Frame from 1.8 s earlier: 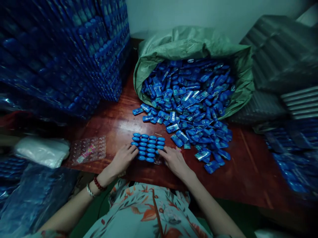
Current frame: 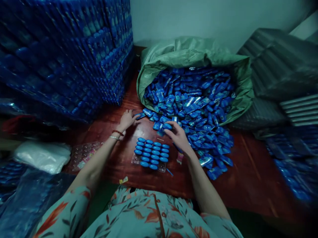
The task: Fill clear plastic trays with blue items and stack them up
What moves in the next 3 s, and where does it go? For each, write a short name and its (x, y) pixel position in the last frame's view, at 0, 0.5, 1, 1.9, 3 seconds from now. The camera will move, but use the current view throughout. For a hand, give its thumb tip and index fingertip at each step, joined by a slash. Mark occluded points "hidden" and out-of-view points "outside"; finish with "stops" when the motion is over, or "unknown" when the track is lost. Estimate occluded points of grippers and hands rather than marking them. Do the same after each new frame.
small blue packet: (141, 116) (129, 129) (133, 162) (142, 156) (142, 154)
small blue packet: (167, 126) (164, 167) (164, 166) (166, 162) (166, 162)
left hand: (139, 116)/(134, 113) (127, 130)/(128, 128) (127, 167)/(132, 162) (139, 158)/(142, 153) (148, 137)/(148, 135)
right hand: (165, 130)/(164, 124) (168, 170)/(161, 165) (165, 168)/(162, 167) (182, 158)/(179, 150) (182, 171)/(181, 167)

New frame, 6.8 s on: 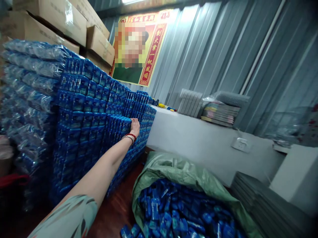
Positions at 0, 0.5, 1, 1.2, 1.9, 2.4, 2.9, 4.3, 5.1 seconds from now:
left hand: (139, 124)/(140, 120) (140, 125)/(142, 119) outside outside outside outside outside outside outside

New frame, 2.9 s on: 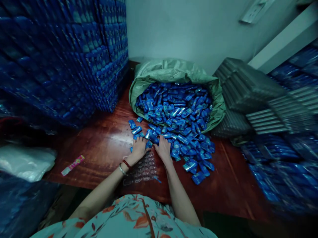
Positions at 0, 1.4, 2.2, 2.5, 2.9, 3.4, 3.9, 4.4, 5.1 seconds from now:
small blue packet: hidden (132, 156) hidden hidden hidden hidden hidden hidden (134, 162)
small blue packet: hidden (151, 167) (145, 167) (145, 163) (142, 158) hidden hidden hidden (142, 162)
left hand: (150, 146)/(146, 142) (128, 160)/(132, 152) (129, 162)/(133, 163) (130, 159)/(135, 161) (130, 161)/(135, 161) (132, 162)/(137, 161) (134, 163)/(139, 161) (133, 163)/(141, 157) (132, 165)/(136, 156)
right hand: (155, 142)/(158, 136) (151, 169)/(151, 164) (145, 171)/(142, 166) (144, 171)/(143, 160) (143, 162)/(147, 162) (144, 160)/(142, 160) (144, 159)/(144, 160) (143, 161)/(140, 157) (144, 159)/(142, 156)

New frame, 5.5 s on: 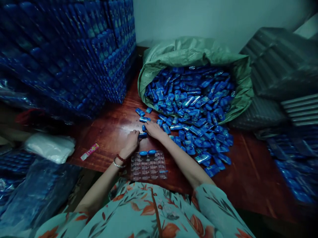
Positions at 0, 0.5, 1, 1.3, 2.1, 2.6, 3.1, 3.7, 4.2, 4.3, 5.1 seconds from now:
clear plastic tray: (148, 165) (148, 165) (148, 165) (148, 165) (148, 165) (148, 165) (148, 165) (148, 165) (148, 165) (144, 148) (145, 147)
small blue packet: (142, 136) (134, 163) (141, 153) (145, 146) (146, 139) stops
small blue packet: (146, 128) (164, 154) (157, 151) (153, 148) (152, 143) stops
small blue packet: (145, 120) (145, 120) (145, 120) (145, 120) (129, 136) (145, 152) (142, 143) stops
small blue packet: hidden hidden (180, 153) (180, 153) (165, 151) (153, 156) (149, 146) stops
small blue packet: (140, 112) (140, 112) (140, 112) (140, 112) (140, 112) (140, 112) (140, 112) (139, 113) (122, 147) (126, 154) (135, 151)
small blue packet: hidden hidden hidden hidden hidden hidden (172, 139) (163, 149) (148, 162) (150, 157) (146, 150)
left hand: (141, 137)/(141, 135) (129, 167)/(133, 160) (142, 157)/(149, 154) (143, 154)/(151, 150) (130, 138)/(130, 138) (143, 157)/(148, 157) (132, 134)/(134, 131) (141, 117)/(140, 109) (122, 152)/(121, 145) (124, 158)/(127, 154) (139, 154)/(144, 153)
right hand: (146, 129)/(143, 125) (167, 155)/(165, 148) (155, 158)/(150, 155) (155, 156)/(148, 151) (168, 150)/(167, 146) (156, 160)/(151, 158) (170, 142)/(172, 138) (167, 150)/(166, 147) (153, 167)/(149, 162) (155, 160)/(148, 155) (147, 153)/(142, 151)

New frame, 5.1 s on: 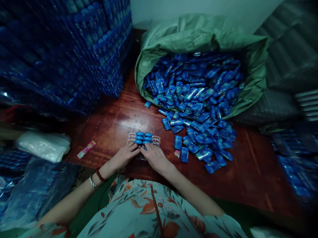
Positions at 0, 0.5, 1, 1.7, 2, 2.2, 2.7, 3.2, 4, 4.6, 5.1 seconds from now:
small blue packet: hidden (165, 122) (145, 116) (138, 154) (138, 151) (139, 150) hidden hidden (137, 153) stops
small blue packet: hidden (177, 127) (171, 144) (149, 154) (147, 153) (147, 152) hidden hidden (146, 155) stops
small blue packet: hidden hidden hidden hidden hidden hidden (182, 123) (151, 134) (137, 159) (138, 159) (135, 158)
small blue packet: hidden hidden hidden (174, 147) (174, 147) (174, 147) (174, 146) (155, 163) (147, 160) (146, 160) (144, 160)
left hand: (137, 152)/(142, 151) (164, 125)/(162, 119) (145, 119)/(148, 116) (133, 156)/(140, 152) (136, 157)/(143, 154) (137, 157)/(143, 154) (172, 127)/(177, 128) (150, 135)/(154, 132) (133, 163)/(141, 156) (134, 162)/(141, 157) (187, 159)/(187, 152)
right hand: (145, 151)/(141, 149) (174, 125)/(181, 120) (172, 144)/(171, 138) (152, 157)/(146, 156) (148, 157)/(143, 156) (147, 157)/(143, 153) (174, 147)/(176, 139) (163, 164)/(158, 158) (149, 163)/(141, 159) (152, 164)/(148, 158) (194, 152)/(191, 143)

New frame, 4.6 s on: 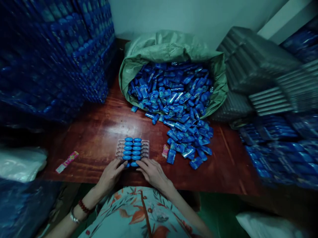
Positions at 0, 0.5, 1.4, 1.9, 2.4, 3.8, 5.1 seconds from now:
small blue packet: hidden (172, 146) (115, 140) (117, 141) stops
small blue packet: hidden (179, 149) (145, 144) (143, 143) hidden (142, 144) (142, 144)
small blue packet: hidden hidden hidden hidden hidden (99, 134) (115, 145)
left hand: (122, 169)/(129, 163) (173, 159)/(174, 152) (116, 139)/(113, 135) (116, 142)/(121, 140) (115, 143)/(122, 143) (100, 134)/(99, 131) (112, 148)/(116, 140)
right hand: (141, 168)/(136, 163) (180, 152)/(177, 143) (150, 143)/(144, 143) (147, 144)/(146, 142) (140, 143)/(139, 143) (154, 156)/(148, 151) (165, 145)/(163, 139)

